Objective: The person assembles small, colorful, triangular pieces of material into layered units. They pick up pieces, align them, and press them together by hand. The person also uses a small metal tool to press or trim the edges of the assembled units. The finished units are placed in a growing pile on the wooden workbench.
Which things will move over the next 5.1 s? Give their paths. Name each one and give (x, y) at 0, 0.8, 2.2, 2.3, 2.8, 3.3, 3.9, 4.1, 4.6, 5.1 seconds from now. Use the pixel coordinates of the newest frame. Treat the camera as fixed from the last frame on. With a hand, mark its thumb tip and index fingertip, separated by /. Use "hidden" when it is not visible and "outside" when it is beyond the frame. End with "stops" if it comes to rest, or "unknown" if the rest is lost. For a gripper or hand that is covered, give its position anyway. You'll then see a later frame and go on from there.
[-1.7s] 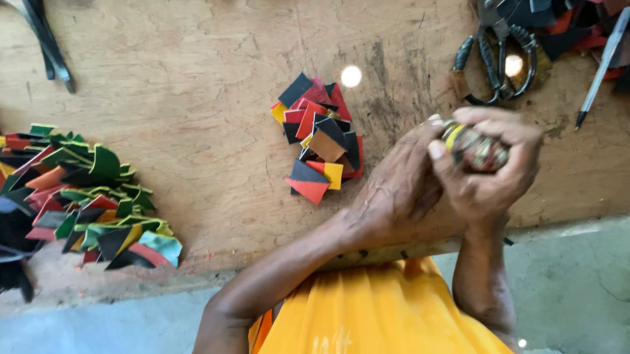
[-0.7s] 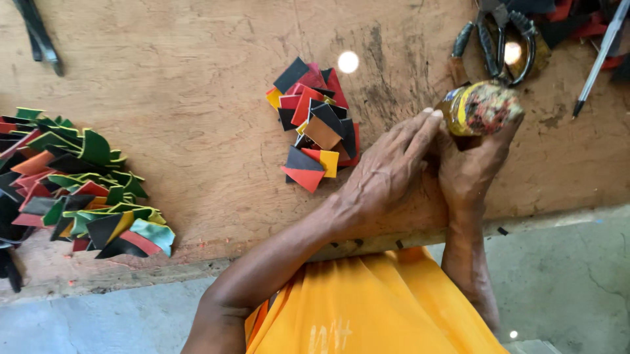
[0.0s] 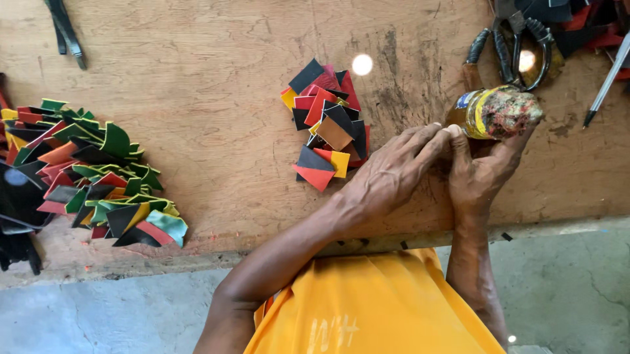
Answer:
glue bottle with yellow label: (492, 113) (465, 116) (492, 126) stops
small pile of colorful leather pieces: (326, 123) (327, 110) (381, 127) (384, 129) (371, 130) (341, 113) (346, 116) (331, 116) stops
scissors with black wrapped handles: (510, 35) (510, 35) (510, 35) (510, 35) (510, 35) (510, 35) (510, 35) (510, 35) (510, 35) (542, 5)
left hand: (423, 165)/(445, 129) (353, 167)/(319, 84) (362, 171)/(358, 71) (366, 170)/(364, 74) (351, 167)/(354, 73) (315, 145)/(309, 62) (369, 115)/(368, 51) (419, 100)/(436, 45) (530, 13)/outside outside
right hand: (454, 132)/(523, 113) (435, 127)/(479, 108) (357, 128)/(373, 62) (366, 117)/(380, 62) (399, 122)/(401, 81) (369, 104)/(380, 71) (385, 121)/(399, 77) (439, 125)/(453, 93) (612, 21)/outside (573, 33)/outside

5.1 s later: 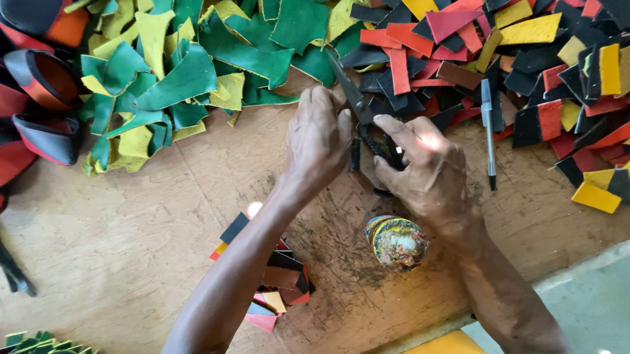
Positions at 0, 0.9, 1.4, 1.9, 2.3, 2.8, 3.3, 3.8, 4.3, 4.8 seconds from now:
glue bottle with yellow label: (396, 242) (396, 242) (361, 250) (279, 237) (250, 251) stops
small pile of colorful leather pieces: (274, 275) (274, 275) (274, 275) (274, 275) (242, 259) (285, 289) (280, 291) stops
rusty rectangular metal plate: hidden (182, 224) outside (209, 353) outside (240, 321) (222, 292) (192, 280) (181, 267) (168, 267)
scissors with black wrapped handles: (366, 123) (363, 153) stops
brown and black leather piece: (282, 272) (282, 272) (282, 272) (282, 272) (282, 272) (282, 272) (325, 252) (262, 266) (194, 246) (191, 236)
left hand: (348, 113)/(334, 104) (78, 234)/(91, 226) (163, 351)/(151, 325) (161, 351)/(175, 330) outside/(206, 340) (204, 310)/(209, 296) (199, 305)/(191, 277) (137, 304)/(163, 275) (147, 285)/(155, 260) (105, 289)/(136, 266)
right hand: (377, 162)/(381, 117) (423, 197)/(435, 178) (332, 281)/(330, 254) (262, 265)/(247, 242) (210, 332)/(196, 286) (278, 295)/(256, 282) (305, 299)/(301, 269) (219, 310)/(203, 300) (124, 289)/(120, 279) (147, 267)/(139, 263)

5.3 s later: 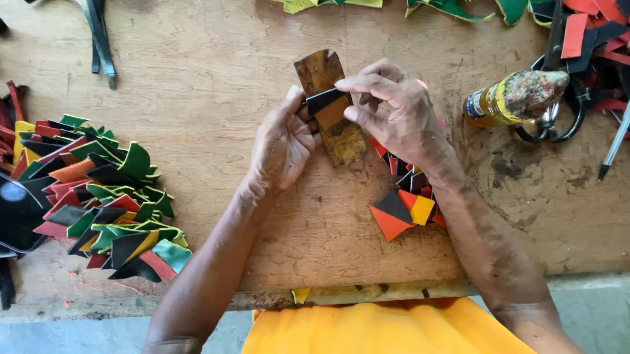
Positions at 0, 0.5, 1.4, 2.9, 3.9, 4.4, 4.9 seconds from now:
left hand: (296, 95)/(317, 87) (316, 111)/(315, 78) (284, 97)/(315, 88) (298, 104)/(322, 86) (316, 120)/(320, 94) (310, 114)/(318, 91) (302, 108)/(316, 87)
right hand: (346, 110)/(342, 88) (349, 101)/(342, 76) (333, 126)/(331, 91) (352, 94)/(353, 94) (337, 112)/(326, 85) (328, 131)/(334, 95) (334, 131)/(341, 101)

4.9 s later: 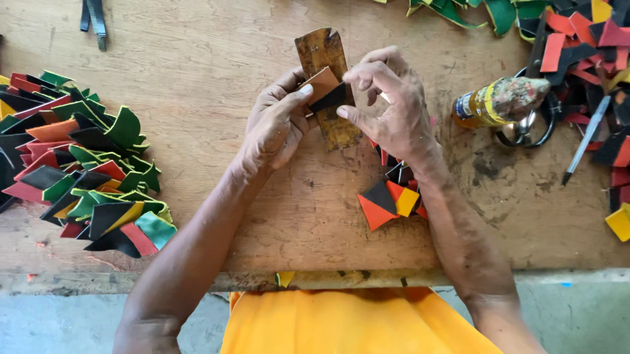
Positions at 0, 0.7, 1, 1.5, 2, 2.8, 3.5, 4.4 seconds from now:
rusty rectangular metal plate: (329, 89) (332, 92) (328, 109) (335, 98) (414, 155) (477, 148) (498, 141) (512, 168)
scissors with black wrapped handles: (532, 93) (532, 93) (532, 93) (532, 93) (526, 116) (521, 140) (553, 147) (616, 201)
brown and black leather piece: (327, 90) (324, 96) (323, 111) (329, 99) (405, 154) (470, 147) (492, 141) (506, 167)
left hand: (308, 87)/(324, 69) (287, 74)/(321, 72) (323, 115)/(328, 80) (326, 104)/(333, 74) (402, 160)/(415, 130) (466, 151)/(477, 123) (491, 143)/(499, 115) (506, 169)/(517, 135)
right hand: (336, 114)/(348, 86) (340, 120)/(349, 93) (356, 108)/(360, 86) (385, 77)/(388, 73) (512, 73)/(524, 70) (511, 170)/(530, 163) (527, 169)/(550, 158) (597, 205)/(617, 208)

